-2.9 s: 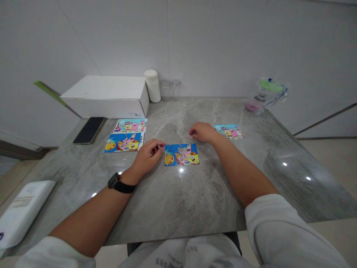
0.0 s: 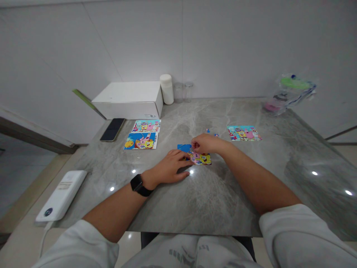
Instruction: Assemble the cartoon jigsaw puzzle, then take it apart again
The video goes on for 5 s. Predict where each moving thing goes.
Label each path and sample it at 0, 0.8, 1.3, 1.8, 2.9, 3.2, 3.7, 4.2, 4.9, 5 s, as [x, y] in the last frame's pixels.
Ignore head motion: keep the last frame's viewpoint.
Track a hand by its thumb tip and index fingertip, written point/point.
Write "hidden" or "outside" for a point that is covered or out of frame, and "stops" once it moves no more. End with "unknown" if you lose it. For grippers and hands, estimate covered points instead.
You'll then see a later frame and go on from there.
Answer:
small blue jigsaw piece: [214, 141] [214, 141] [214, 141] [214, 140] [214, 147] [214, 142] [214, 143] [213, 142] [196, 142] [194, 144]
left hand: [189, 174]/[196, 166] [184, 159]/[188, 157] [181, 154]/[184, 151] [181, 155]/[184, 152] [182, 155]/[184, 155] [182, 155]/[184, 156] [182, 155]/[185, 156] [183, 156]/[185, 155] [185, 159]/[188, 158] [185, 159]/[189, 158]
right hand: [195, 151]/[195, 151] [199, 132]/[198, 133] [219, 140]/[217, 139] [215, 143]/[213, 140] [216, 148]/[214, 147] [214, 144]/[212, 141] [213, 143]/[213, 142] [213, 143]/[214, 141] [198, 142]/[197, 142] [196, 143]/[195, 144]

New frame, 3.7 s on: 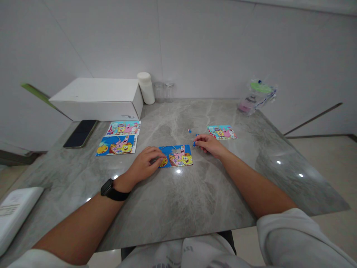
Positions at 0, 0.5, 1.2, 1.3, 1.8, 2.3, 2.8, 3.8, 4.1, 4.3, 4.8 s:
small blue jigsaw piece: [195, 144] [194, 143] [177, 144] [175, 145] [174, 149] [173, 150] [173, 148] [174, 149] [174, 149] [174, 149] hidden
left hand: [163, 158]/[166, 158] [163, 159]/[166, 157] [165, 162]/[169, 160] [166, 162]/[170, 161] [166, 165]/[172, 162] [169, 175]/[177, 169] [169, 176]/[176, 170] [167, 175]/[176, 170] [167, 175]/[176, 170] [167, 175]/[176, 170] [166, 166]/[173, 161]
right hand: [194, 144]/[194, 142] [194, 143]/[195, 142] [179, 143]/[179, 143] [177, 145]/[176, 145] [176, 148]/[174, 148] [175, 150]/[173, 150] [175, 150]/[173, 149] [174, 151]/[174, 150] [175, 151]/[174, 151] [177, 149]/[174, 149] [182, 141]/[178, 141]

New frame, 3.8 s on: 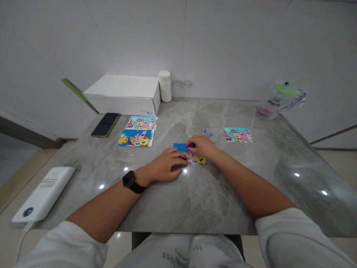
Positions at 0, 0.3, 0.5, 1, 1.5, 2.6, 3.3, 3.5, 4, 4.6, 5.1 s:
small blue jigsaw piece: [213, 136] [213, 136] [213, 136] [213, 136] [213, 136] [213, 134] [205, 138] [198, 136] [192, 145] stops
left hand: [181, 171]/[191, 167] [182, 171]/[191, 167] [181, 170]/[190, 167] [181, 162]/[188, 158] [188, 158]/[190, 154] [186, 157]/[190, 152] [187, 157]/[189, 155] [186, 157]/[189, 155] [186, 157]/[190, 154] [186, 160]/[190, 157] [186, 161]/[190, 158]
right hand: [188, 149]/[188, 148] [189, 149]/[188, 149] [192, 147]/[188, 147] [197, 140]/[193, 139] [212, 136]/[208, 135] [214, 136]/[212, 135] [206, 139]/[206, 139] [200, 137]/[199, 137] [195, 146]/[193, 146] [193, 149]/[191, 149] [194, 145]/[193, 145]

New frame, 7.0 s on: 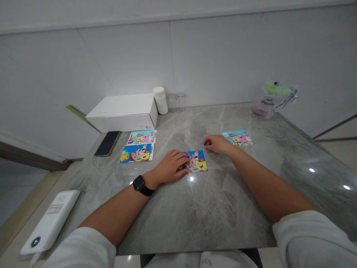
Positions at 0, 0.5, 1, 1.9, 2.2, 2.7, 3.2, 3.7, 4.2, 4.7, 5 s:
small blue and pink jigsaw piece: [204, 144] [204, 142] [196, 151] [190, 153] [192, 153] [193, 153] [192, 154] [193, 154] [194, 154] [193, 154] hidden
left hand: [188, 171]/[192, 163] [186, 163]/[190, 155] [187, 153]/[188, 148] [188, 153]/[188, 154] [189, 157]/[190, 156] [193, 165]/[192, 158] [193, 166]/[191, 160] [193, 166]/[193, 158] [194, 166]/[193, 159] [193, 165]/[194, 159] [193, 165]/[196, 163]
right hand: [207, 147]/[204, 146] [206, 145]/[203, 144] [197, 150]/[196, 147] [192, 154]/[191, 151] [195, 152]/[194, 151] [198, 154]/[194, 154] [196, 156]/[193, 156] stops

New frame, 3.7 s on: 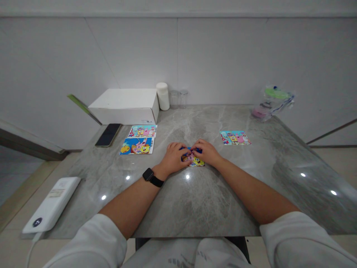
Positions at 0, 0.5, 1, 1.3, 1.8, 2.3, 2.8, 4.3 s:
dark blue cartoon jigsaw puzzle: [190, 157] [190, 157] [190, 157] [190, 157] [190, 157] [190, 157] [188, 157] [244, 156]
left hand: [191, 161]/[192, 154] [192, 162]/[192, 155] [191, 161]/[192, 155] [191, 160]/[194, 158] [183, 149]/[187, 146] [172, 162]/[172, 151] [173, 166]/[174, 156] [233, 164]/[231, 156]
right hand: [194, 151]/[191, 150] [195, 151]/[193, 151] [194, 153]/[192, 152] [194, 153]/[192, 152] [196, 148]/[193, 147] [208, 157]/[204, 152] [205, 165]/[199, 158] [265, 166]/[252, 157]

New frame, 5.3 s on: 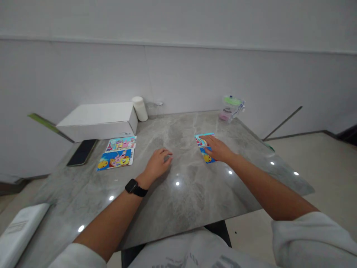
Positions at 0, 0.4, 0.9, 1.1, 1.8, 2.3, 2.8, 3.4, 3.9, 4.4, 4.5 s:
left hand: [171, 158]/[173, 156] [150, 158]/[153, 157] [153, 158]/[156, 157] [156, 160]/[158, 160] [156, 161]/[159, 161] [157, 161]/[159, 162] [157, 162]/[159, 162] [157, 162]/[159, 162] [155, 163]/[158, 157] stops
right hand: [205, 149]/[198, 138] [174, 153]/[166, 145] [172, 158]/[164, 155] [171, 160]/[165, 160] [172, 161]/[166, 163] [172, 161]/[167, 164] [171, 161]/[167, 164] [172, 161]/[167, 164] [181, 146]/[173, 144] [225, 148]/[226, 147] [224, 152]/[226, 150]

